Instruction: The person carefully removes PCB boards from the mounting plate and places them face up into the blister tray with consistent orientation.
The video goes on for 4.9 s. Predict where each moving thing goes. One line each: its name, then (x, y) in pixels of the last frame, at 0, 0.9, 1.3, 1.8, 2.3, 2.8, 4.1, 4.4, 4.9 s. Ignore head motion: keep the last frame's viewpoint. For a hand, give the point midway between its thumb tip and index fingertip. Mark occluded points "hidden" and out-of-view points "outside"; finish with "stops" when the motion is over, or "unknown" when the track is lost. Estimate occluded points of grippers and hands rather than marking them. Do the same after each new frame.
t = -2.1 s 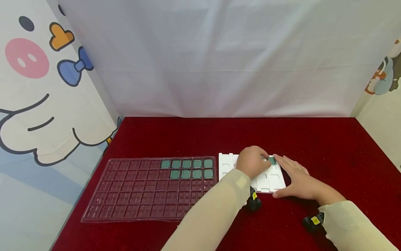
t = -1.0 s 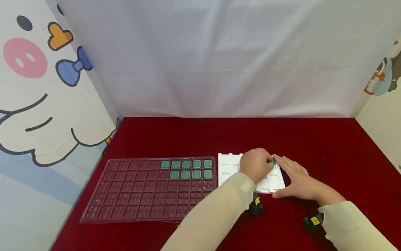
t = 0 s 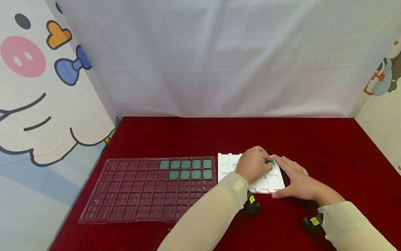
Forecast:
small green square PCB board: (269, 162) (265, 164) (260, 165) (255, 167) (250, 168) (240, 168) (210, 170) (204, 167) (185, 163)
left hand: (265, 159) (261, 161) (256, 162) (251, 165) (246, 165) (237, 166) (210, 168) (203, 166) (186, 161)

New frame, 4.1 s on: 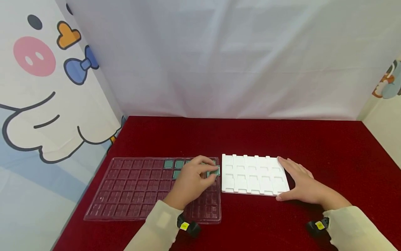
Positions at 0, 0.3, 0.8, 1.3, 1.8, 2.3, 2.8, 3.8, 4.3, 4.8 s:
small green square PCB board: (214, 171) (208, 168) (189, 164) (175, 162) (167, 165) (165, 168) (165, 170) (167, 173) stops
left hand: (214, 169) (207, 167) (190, 162) (177, 161) (169, 163) (166, 167) (167, 168) (168, 171) stops

